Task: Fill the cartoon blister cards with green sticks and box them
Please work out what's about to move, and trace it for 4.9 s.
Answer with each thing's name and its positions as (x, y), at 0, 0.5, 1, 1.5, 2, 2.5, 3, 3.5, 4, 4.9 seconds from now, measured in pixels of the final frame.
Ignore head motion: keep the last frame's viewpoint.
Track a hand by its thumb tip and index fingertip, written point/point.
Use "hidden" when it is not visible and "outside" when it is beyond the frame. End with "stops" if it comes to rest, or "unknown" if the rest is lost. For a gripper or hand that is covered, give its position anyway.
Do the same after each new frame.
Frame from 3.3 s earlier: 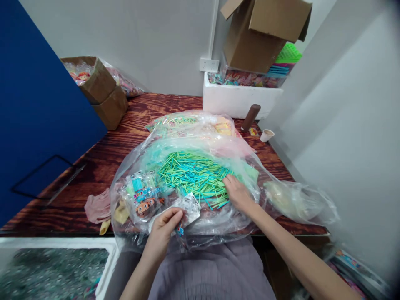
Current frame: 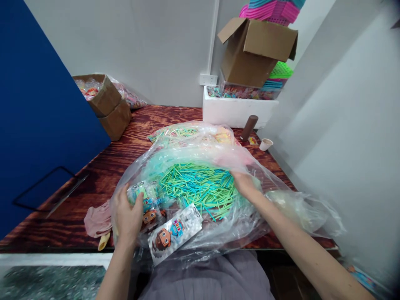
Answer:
cartoon printed packet: (176, 232) (176, 232) (176, 232) (176, 232) (176, 232) (176, 232) (176, 232) (176, 232) (176, 232) (185, 228)
bunch of green and blue sticks: hidden hidden hidden hidden (221, 206) (221, 209) (217, 216) (220, 224) (218, 224) (227, 215)
left hand: (141, 192)/(131, 183) (153, 201)/(146, 191) (153, 202)/(147, 194) (152, 205)/(146, 196) (184, 218)/(184, 203) (202, 227)/(206, 217) (201, 230)/(206, 219) (212, 232)/(219, 217) (185, 223)/(185, 209) (181, 218)/(186, 216)
right hand: (236, 178)/(229, 175) (236, 173)/(230, 166) (233, 170)/(227, 166) (234, 174)/(226, 170) (218, 208)/(217, 210) (217, 205)/(215, 207) (214, 217)/(212, 214) (213, 222)/(207, 220) (213, 222)/(207, 224) (221, 213)/(217, 212)

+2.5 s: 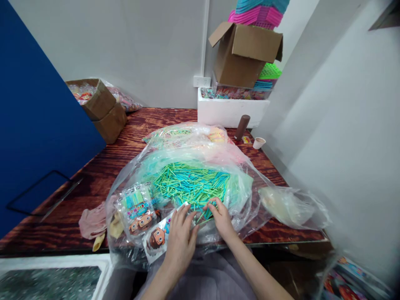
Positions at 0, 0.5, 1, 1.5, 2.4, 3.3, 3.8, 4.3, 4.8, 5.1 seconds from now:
cartoon printed packet: (167, 229) (167, 229) (167, 229) (167, 229) (177, 225) (173, 231) (169, 233) (172, 234) (176, 236) (176, 236)
bunch of green and blue sticks: (213, 206) (209, 213) (212, 221) (210, 220) (219, 212) (205, 214) (215, 204) (215, 210) (215, 218) (216, 219)
left hand: (194, 224)/(198, 214) (194, 227)/(199, 217) (204, 228)/(210, 214) (179, 221)/(179, 208) (173, 216)/(179, 213) (176, 216)/(177, 216) (172, 219)/(173, 219) (176, 219)/(177, 219) (180, 223)/(181, 225) (178, 221)/(181, 223)
right hand: (209, 203)/(208, 205) (207, 214)/(205, 212) (205, 219)/(200, 217) (205, 219)/(200, 221) (213, 210)/(209, 209) (209, 219)/(205, 222) (213, 209)/(213, 212) (211, 210)/(209, 212) (209, 218)/(205, 220) (209, 218)/(205, 220)

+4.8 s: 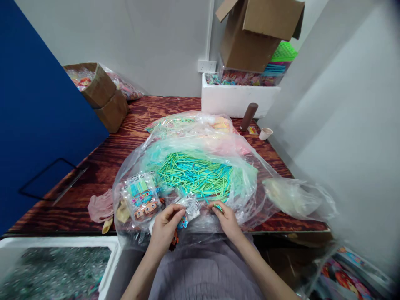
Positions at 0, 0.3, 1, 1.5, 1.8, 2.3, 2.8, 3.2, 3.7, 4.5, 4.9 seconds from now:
cartoon printed packet: (180, 223) (180, 223) (184, 226) (187, 227) (187, 227) (186, 227) (187, 229) (187, 230) (187, 229) (190, 231) (191, 233)
bunch of green and blue sticks: (218, 208) (220, 208) (218, 211) (217, 210) (217, 199) (217, 198) (220, 202) (220, 196) (223, 194) (223, 202) (223, 204)
left hand: (185, 211)/(185, 212) (182, 210)/(185, 211) (187, 212)/(190, 213) (189, 215)/(192, 215) (189, 215)/(192, 215) (188, 215)/(191, 216) (190, 216)/(192, 216) (191, 216)/(193, 217) (190, 217)/(192, 217) (193, 218)/(195, 218) (192, 219)/(195, 218)
right hand: (212, 207)/(208, 209) (213, 207)/(209, 208) (211, 210)/(206, 212) (210, 210)/(206, 212) (211, 200)/(206, 196) (210, 197)/(205, 198) (211, 201)/(207, 201) (215, 197)/(211, 193) (216, 193)/(212, 193) (215, 202)/(210, 202) (214, 203)/(209, 202)

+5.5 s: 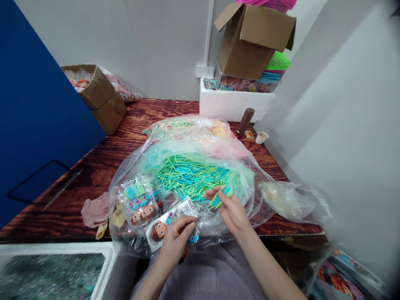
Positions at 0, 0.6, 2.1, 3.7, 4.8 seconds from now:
cartoon printed packet: (193, 237) (194, 237) (197, 234) (143, 198) (140, 200)
bunch of green and blue sticks: (221, 197) (218, 203) (199, 222) (136, 188) (136, 189)
left hand: (194, 224)/(198, 224) (197, 224)/(202, 222) (204, 229)/(202, 228) (139, 191)/(125, 183) (199, 217)/(200, 199)
right hand: (220, 191)/(216, 190) (220, 195)/(218, 196) (204, 217)/(200, 219) (224, 170)/(219, 168) (206, 208)/(205, 195)

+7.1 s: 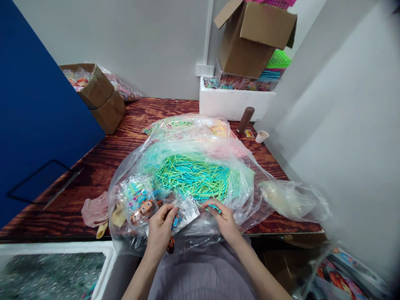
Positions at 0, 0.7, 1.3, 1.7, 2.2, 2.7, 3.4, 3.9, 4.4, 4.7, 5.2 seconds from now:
cartoon printed packet: (176, 222) (182, 223) (183, 226) (183, 228) (189, 229) (190, 233) (186, 231) (185, 233) (167, 233) (141, 199) (139, 196)
bunch of mostly blue sticks: (215, 208) (215, 207) (215, 206) (219, 186) (213, 181) (203, 200) (195, 219) (193, 219) (168, 221) (138, 186) (134, 188)
left hand: (177, 208)/(178, 212) (182, 211)/(185, 209) (185, 213)/(187, 210) (184, 214)/(187, 212) (193, 215)/(197, 213) (192, 219)/(194, 217) (193, 214)/(194, 210) (191, 210)/(190, 209) (168, 200)/(173, 206) (134, 174)/(133, 176) (161, 195)/(157, 186)
right hand: (209, 207)/(204, 208) (208, 207)/(204, 207) (208, 206)/(204, 206) (215, 189)/(213, 190) (213, 175)/(208, 178) (197, 198)/(193, 202) (204, 198)/(198, 204) (196, 206)/(194, 214) (201, 204)/(196, 204) (207, 202)/(204, 204) (223, 181)/(218, 182)

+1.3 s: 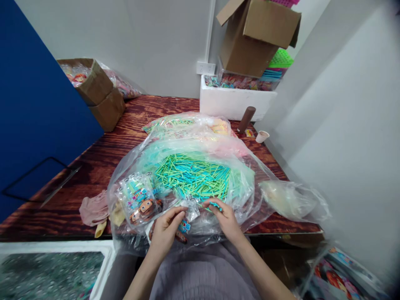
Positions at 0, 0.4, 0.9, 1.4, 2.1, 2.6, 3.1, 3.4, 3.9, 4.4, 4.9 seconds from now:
cartoon printed packet: (184, 227) (184, 229) (190, 229) (191, 233) (188, 232) (186, 234) (168, 234) (141, 198) (139, 195) stops
bunch of mostly blue sticks: (216, 206) (219, 186) (215, 181) (204, 200) (196, 219) (194, 219) (168, 221) (137, 185) (133, 187) stops
left hand: (185, 213)/(187, 210) (185, 214)/(187, 211) (194, 215)/(197, 213) (192, 219)/(194, 217) (194, 214)/(195, 210) (192, 210)/(191, 209) (169, 200)/(174, 206) (133, 173)/(132, 174) (161, 195)/(157, 185) (162, 201)/(160, 194) (163, 205)/(163, 197)
right hand: (209, 206)/(205, 206) (215, 189)/(213, 189) (215, 175)/(209, 178) (198, 198)/(194, 202) (205, 198)/(199, 204) (197, 206)/(195, 214) (202, 204)/(197, 204) (207, 202)/(205, 204) (223, 180)/(218, 182) unknown

